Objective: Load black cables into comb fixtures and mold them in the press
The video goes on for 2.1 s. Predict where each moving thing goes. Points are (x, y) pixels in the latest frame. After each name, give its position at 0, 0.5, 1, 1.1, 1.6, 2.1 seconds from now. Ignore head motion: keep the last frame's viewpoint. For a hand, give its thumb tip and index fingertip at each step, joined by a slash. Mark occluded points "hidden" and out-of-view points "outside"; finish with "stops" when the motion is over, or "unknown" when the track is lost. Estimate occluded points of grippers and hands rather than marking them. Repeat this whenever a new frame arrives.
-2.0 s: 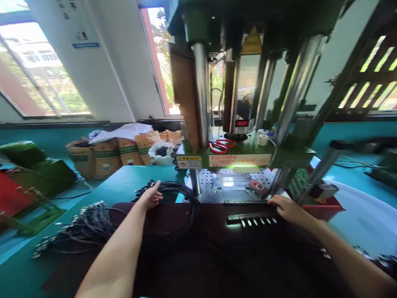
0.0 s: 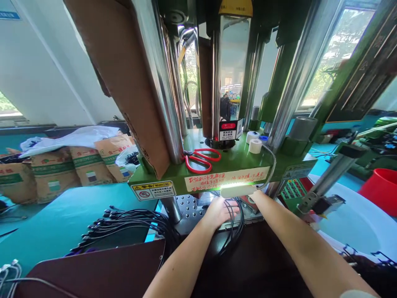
metal comb fixture: (232, 201) (222, 196) (222, 194) hidden hidden hidden
left hand: (229, 194)/(231, 198) (212, 194)/(210, 191) (213, 192)/(212, 190) (218, 192)/(216, 191) (214, 194)/(216, 192) (221, 194)/(219, 193)

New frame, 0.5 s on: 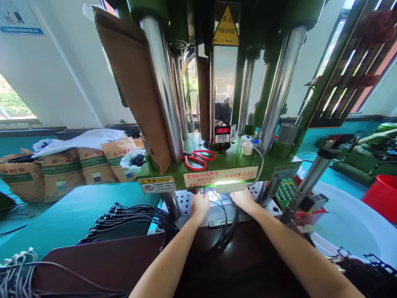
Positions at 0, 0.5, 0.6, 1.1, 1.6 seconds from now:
left hand: (209, 193)/(208, 190) (210, 191)/(209, 189) (215, 190)/(213, 190) (211, 192)/(213, 191) (217, 193)/(216, 192)
right hand: (232, 191)/(231, 192) (231, 188)/(229, 188) (228, 188)/(227, 187) (227, 187)/(225, 187) (229, 193)/(224, 192)

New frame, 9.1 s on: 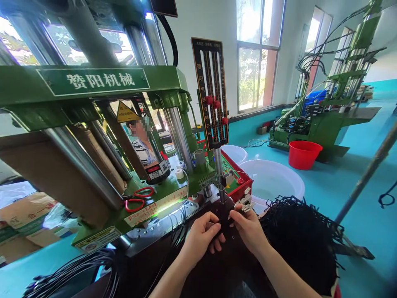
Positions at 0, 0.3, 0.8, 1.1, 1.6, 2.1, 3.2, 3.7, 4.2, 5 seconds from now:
bunch of black cables: (230, 220) (230, 220) (235, 223) (246, 239) (250, 244) (247, 240) (246, 233) (238, 265) (217, 261) (214, 260)
left hand: (221, 222)/(218, 225) (221, 222)/(220, 226) (225, 235)/(225, 239) (236, 262)/(238, 275) (215, 228)/(215, 229) (218, 228)/(217, 233) (233, 239)/(235, 246) (236, 259)/(244, 274) (211, 247)/(218, 254) (210, 242)/(211, 250)
right hand: (232, 210)/(233, 212) (234, 206)/(236, 215) (244, 201)/(245, 204) (243, 223)/(241, 236) (245, 225)/(238, 231) (244, 216)/(237, 211) (243, 214)/(241, 218) (222, 227)/(209, 224) (202, 220)/(195, 223) (223, 232)/(218, 228)

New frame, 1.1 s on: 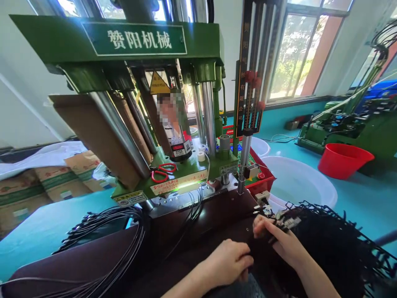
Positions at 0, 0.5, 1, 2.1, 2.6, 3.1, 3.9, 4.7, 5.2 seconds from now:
bunch of black cables: (261, 236) (263, 241) (261, 237) (263, 230) (248, 257) (227, 246) (225, 244) (220, 238) hidden
left hand: (252, 256)/(251, 269) (230, 217)/(230, 218) (235, 218)/(233, 222) (251, 234)/(252, 241) (253, 254)/(257, 270) (227, 235)/(232, 242) (226, 229)/(225, 236) (226, 222)/(225, 229) unknown
right hand: (265, 221)/(261, 234) (266, 223)/(256, 226) (267, 215)/(258, 207) (268, 212)/(264, 216) (242, 219)/(228, 213) (219, 206)/(212, 207) (239, 223)/(233, 217) (243, 224)/(238, 215) (240, 227)/(235, 217)

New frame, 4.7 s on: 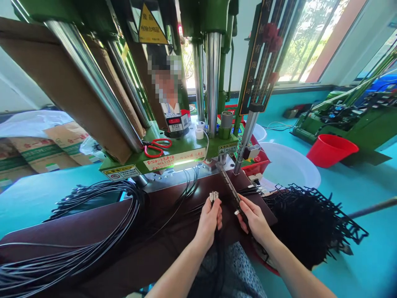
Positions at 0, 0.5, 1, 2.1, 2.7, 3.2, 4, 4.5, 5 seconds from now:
metal comb fixture: (233, 191) (224, 187) (225, 191) (221, 192) (219, 193) (220, 194) (218, 197) (219, 198) (214, 202)
bunch of black cables: (215, 212) hidden hidden (216, 216) (215, 219) (215, 218) (213, 220) (214, 223) (212, 226)
right hand: (239, 201)/(234, 193) (236, 204)/(231, 194) (236, 203)/(231, 194) (234, 205)/(229, 196) (233, 206)/(226, 198) (233, 207)/(227, 198) (232, 211)/(225, 200) (234, 210)/(226, 201) (230, 214)/(222, 204)

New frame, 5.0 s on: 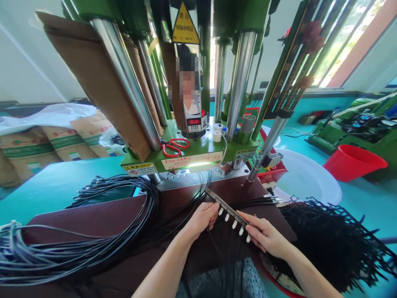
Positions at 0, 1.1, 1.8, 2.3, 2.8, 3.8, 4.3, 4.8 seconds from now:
metal comb fixture: hidden hidden hidden (195, 162) (195, 162) (195, 162) (196, 162) (203, 158)
metal comb fixture: (229, 210) (211, 196) (215, 192) stops
bunch of black cables: (202, 189) hidden (209, 181) (209, 181) (202, 179) (206, 180) (206, 175) (207, 182)
bunch of black cables: (226, 236) (215, 214) (218, 206) stops
right hand: (246, 225)/(236, 213) (230, 191)/(220, 193) (221, 172)/(214, 173) unknown

